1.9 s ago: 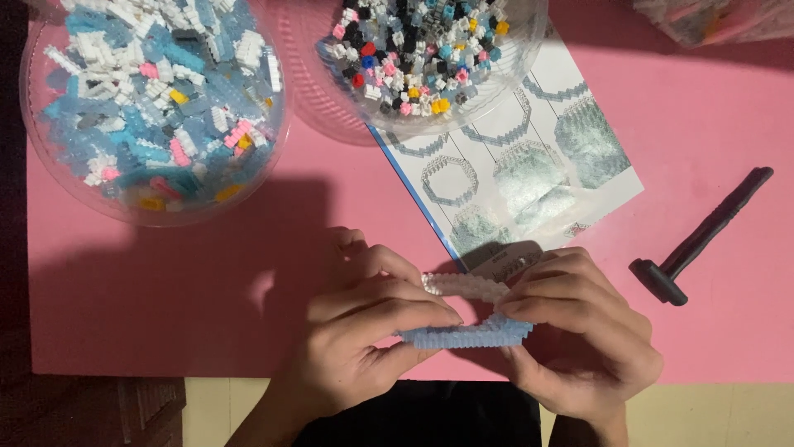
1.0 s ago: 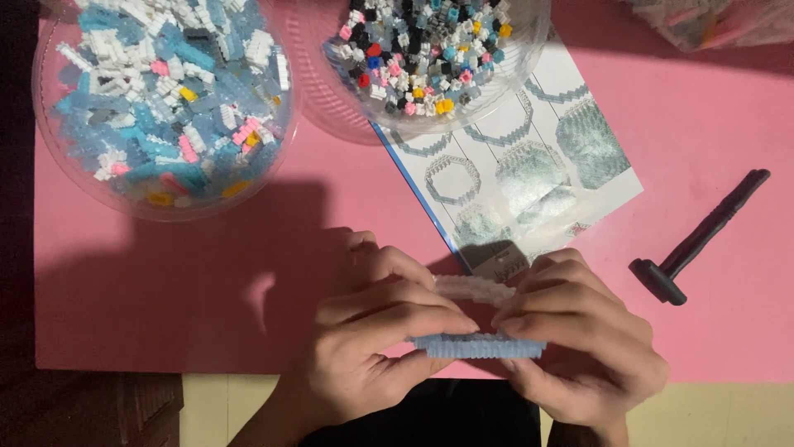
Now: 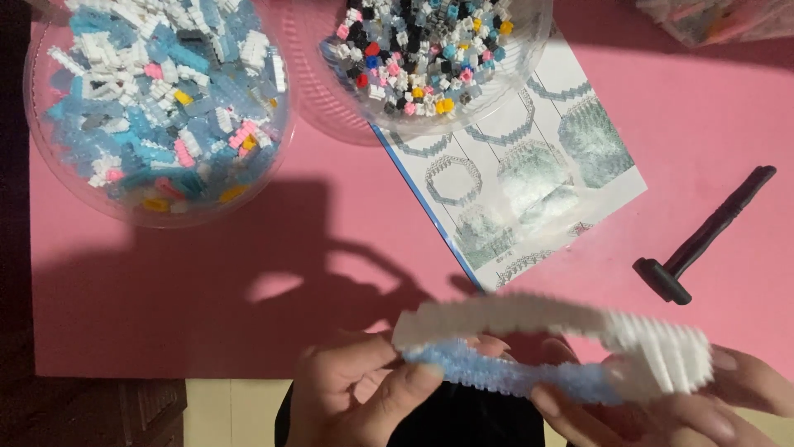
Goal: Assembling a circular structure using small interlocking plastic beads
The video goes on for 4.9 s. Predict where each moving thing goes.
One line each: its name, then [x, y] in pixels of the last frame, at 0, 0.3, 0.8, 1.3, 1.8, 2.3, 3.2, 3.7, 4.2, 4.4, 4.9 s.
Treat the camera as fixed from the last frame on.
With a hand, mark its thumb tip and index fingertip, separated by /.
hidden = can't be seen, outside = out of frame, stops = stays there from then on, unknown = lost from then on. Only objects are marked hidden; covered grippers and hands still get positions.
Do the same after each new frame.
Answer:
white and blue bead ring: [550, 350] [578, 394] [496, 302] [497, 297] [499, 339] [483, 352] [490, 370] [490, 373] [489, 375] [489, 372] [474, 357]
left hand: [439, 362]/[473, 345] [445, 385]/[491, 365] [407, 317]/[408, 232] [400, 311]/[412, 294] [480, 389]/[454, 316] [469, 355]/[500, 373] [508, 372]/[526, 388] [532, 390]/[542, 382] [525, 383]/[545, 389] [521, 374]/[547, 390] [507, 363]/[511, 378]
right hand: [594, 394]/[552, 370] [557, 423]/[578, 399] [528, 340]/[541, 351] [554, 344]/[536, 344] [568, 362]/[565, 333] [535, 346]/[526, 326] [507, 348]/[490, 326] [503, 347]/[478, 328] [498, 353]/[480, 333] [494, 360]/[480, 332] [491, 343]/[485, 325]

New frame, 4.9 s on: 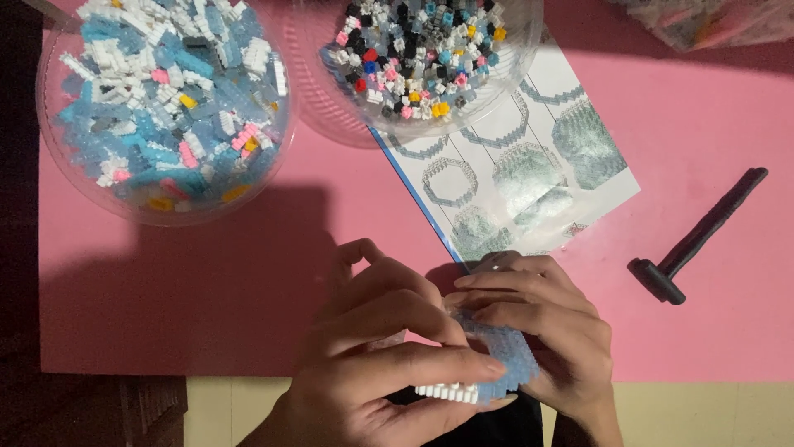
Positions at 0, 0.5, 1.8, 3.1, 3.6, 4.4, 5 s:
white and blue bead ring: [464, 351] [450, 346] [464, 346] [481, 335] [476, 335] [463, 325] [457, 332]
left hand: [493, 355]/[497, 369] [468, 347]/[476, 349] [495, 345]/[499, 350] [487, 358]/[475, 342] [489, 365]/[487, 337] [475, 345]/[486, 328] [470, 353]/[478, 339]
right hand: [481, 339]/[476, 321] [512, 373]/[502, 344] [523, 374]/[507, 346] [490, 380]/[524, 335] [490, 375]/[508, 338] [475, 345]/[500, 335] [472, 361]/[500, 346]

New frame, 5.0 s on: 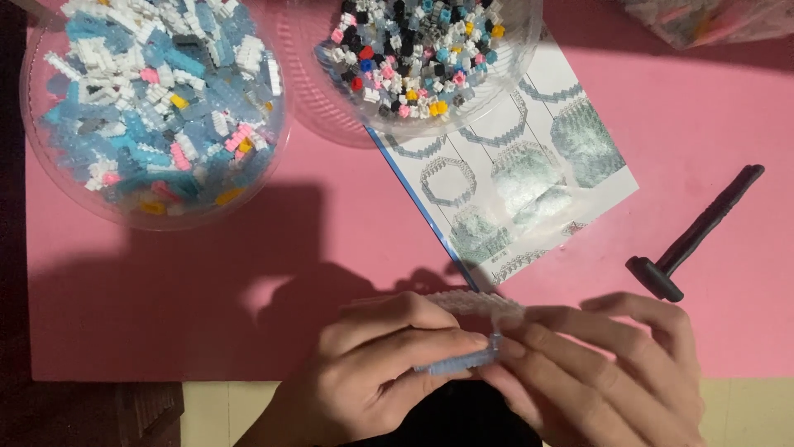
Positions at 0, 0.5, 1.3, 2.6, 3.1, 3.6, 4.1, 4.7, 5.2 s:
white and blue bead ring: [462, 333] [464, 333] [459, 337] [465, 341] [464, 347] [465, 349] [458, 347] [456, 349] [446, 349]
left hand: [475, 354]/[483, 340] [486, 371]/[484, 334] [481, 366]/[479, 331] [470, 343]/[468, 352] [477, 344]/[497, 360] [483, 347]/[502, 366] [517, 371]/[500, 366] [503, 376]/[497, 366] [482, 366]/[472, 359]
right hand: [476, 361]/[504, 346] [494, 374]/[514, 334] [488, 369]/[508, 330] [522, 313]/[516, 298] [505, 317]/[488, 297] [498, 323]/[476, 297] [502, 320]/[470, 300] [497, 316]/[477, 304] [497, 346]/[495, 314]

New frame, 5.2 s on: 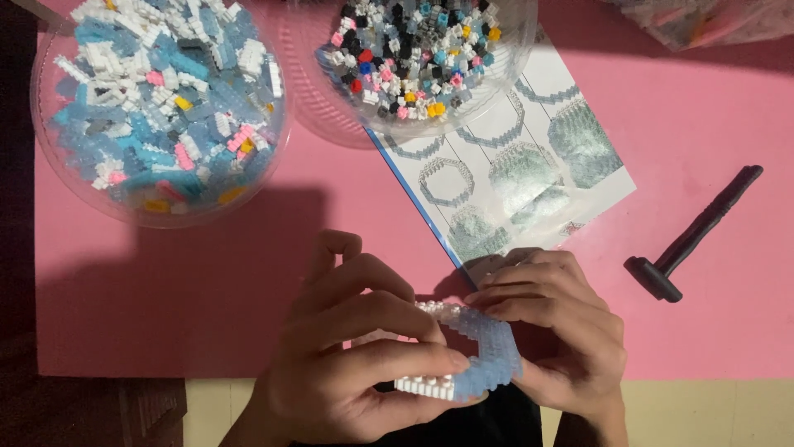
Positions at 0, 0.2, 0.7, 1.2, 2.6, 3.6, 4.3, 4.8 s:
white and blue bead ring: [437, 349] [436, 341] [442, 333] [455, 321] [468, 320] [475, 328] [463, 322] [451, 313]
left hand: [470, 366]/[460, 358] [464, 356]/[444, 349] [448, 344]/[431, 332] [439, 327]/[416, 313] [415, 310]/[400, 295] [513, 353]/[492, 328] [494, 334]/[498, 317] [489, 325]/[467, 301]
right hand: [487, 347]/[487, 316] [490, 342]/[495, 315] [497, 342]/[506, 316] [514, 338]/[524, 317] [515, 362]/[534, 335] [502, 357]/[516, 332] [503, 339]/[508, 312] [502, 322]/[508, 297]

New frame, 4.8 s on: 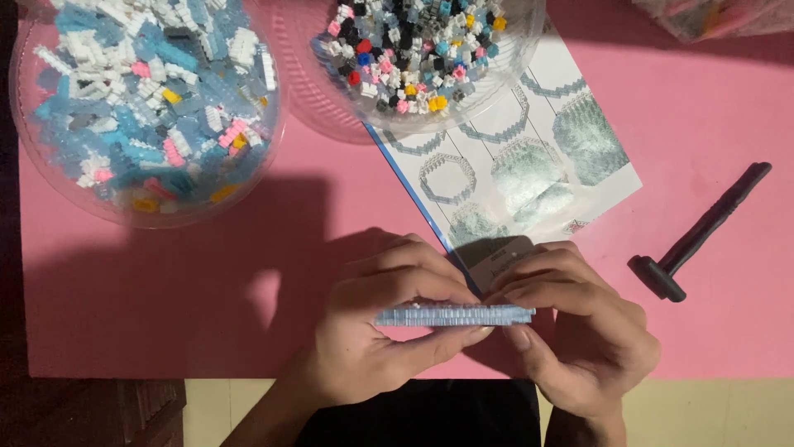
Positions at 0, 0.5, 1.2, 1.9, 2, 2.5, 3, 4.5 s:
white and blue bead ring: [455, 315] [454, 308] [471, 315] [482, 374] [478, 370] [497, 341] [494, 338] [470, 333]
left hand: [495, 329]/[474, 304] [446, 281]/[442, 325] [471, 327]/[479, 308] [499, 395]/[521, 388] [491, 387]/[509, 380] [473, 358]/[465, 325] [454, 337]/[454, 325] [423, 332]/[421, 322]
right hand: [508, 324]/[514, 298] [517, 283]/[512, 273] [509, 312]/[511, 295] [521, 415]/[529, 372] [511, 416]/[526, 364] [488, 379]/[515, 342] [490, 383]/[506, 344] [496, 370]/[497, 325]

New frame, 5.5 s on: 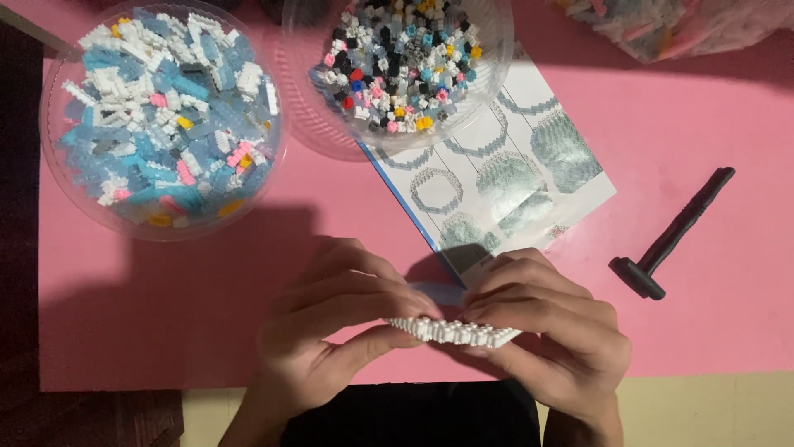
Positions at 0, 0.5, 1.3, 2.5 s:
white and blue bead ring: [449, 318] [452, 331] [398, 388] [324, 277]
left hand: [431, 333]/[417, 306] [423, 336]/[416, 331] [362, 347]/[347, 292] [314, 265]/[299, 222]
right hand: [471, 343]/[470, 315] [489, 389]/[483, 299] [460, 410]/[454, 399] [457, 305]/[482, 305]

